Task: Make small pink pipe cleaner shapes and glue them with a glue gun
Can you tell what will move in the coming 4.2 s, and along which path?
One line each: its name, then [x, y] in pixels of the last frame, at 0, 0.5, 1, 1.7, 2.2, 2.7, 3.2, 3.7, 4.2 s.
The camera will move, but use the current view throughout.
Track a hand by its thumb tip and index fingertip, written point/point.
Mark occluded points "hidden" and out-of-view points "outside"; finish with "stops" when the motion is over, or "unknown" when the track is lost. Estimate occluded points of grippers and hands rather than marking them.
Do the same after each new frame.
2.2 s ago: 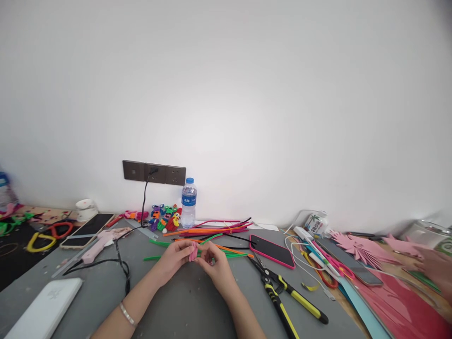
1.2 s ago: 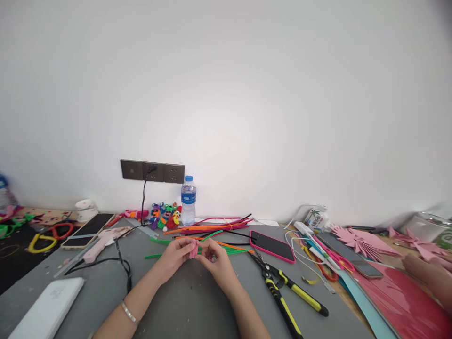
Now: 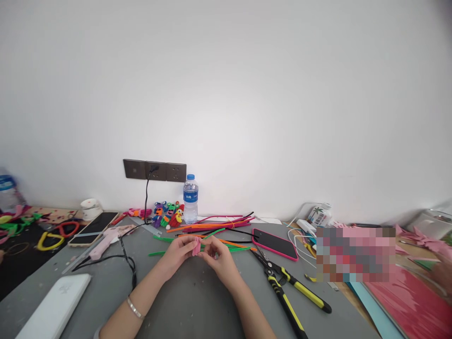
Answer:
left hand: [198, 241]/[199, 246] [199, 242]/[195, 252] [199, 242]/[195, 252] [200, 242]/[196, 252] [200, 242]/[195, 252] [199, 242]/[195, 251] [199, 242]/[197, 249] [196, 238]/[197, 240] [194, 235]/[194, 237]

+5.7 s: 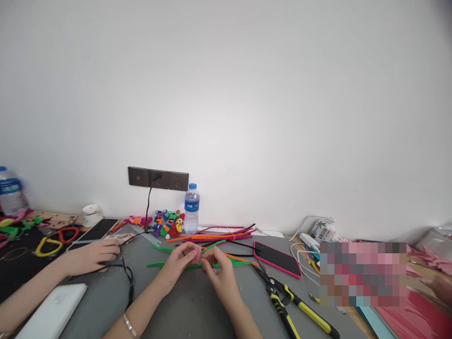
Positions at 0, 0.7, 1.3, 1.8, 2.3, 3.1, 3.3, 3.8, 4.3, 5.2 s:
left hand: [199, 249]/[199, 253] [202, 256]/[204, 254] [200, 254]/[201, 248] [199, 254]/[199, 253] [200, 255]/[200, 251] [200, 256]/[198, 257] [199, 255]/[198, 256] [200, 256]/[197, 257] [200, 255]/[198, 251] [202, 259]/[198, 257]

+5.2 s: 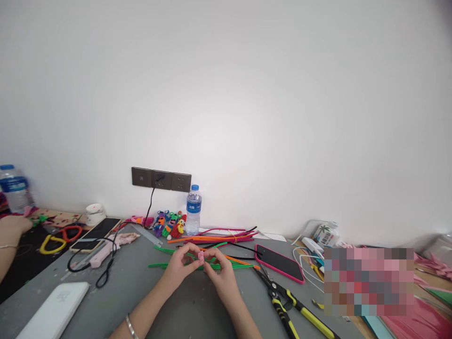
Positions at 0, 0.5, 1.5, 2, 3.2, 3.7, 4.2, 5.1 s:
small pink pipe cleaner shape: [201, 257] [201, 256] [197, 250] [198, 249] hidden [189, 241] [189, 243] [191, 245]
pale pink glue gun: [111, 247] [111, 247] [111, 247] [111, 244] [190, 210] [224, 246] [216, 253] [214, 254]
left hand: [203, 260]/[200, 258] [203, 259]/[202, 256] [190, 246]/[186, 242] [199, 246]/[199, 245] unknown
right hand: [203, 260]/[201, 259] [203, 262]/[206, 255] [70, 268]/[73, 242] [93, 276]/[91, 260] [183, 233]/[184, 241] [225, 254]/[215, 273] [215, 262]/[206, 273] [213, 263]/[206, 278]

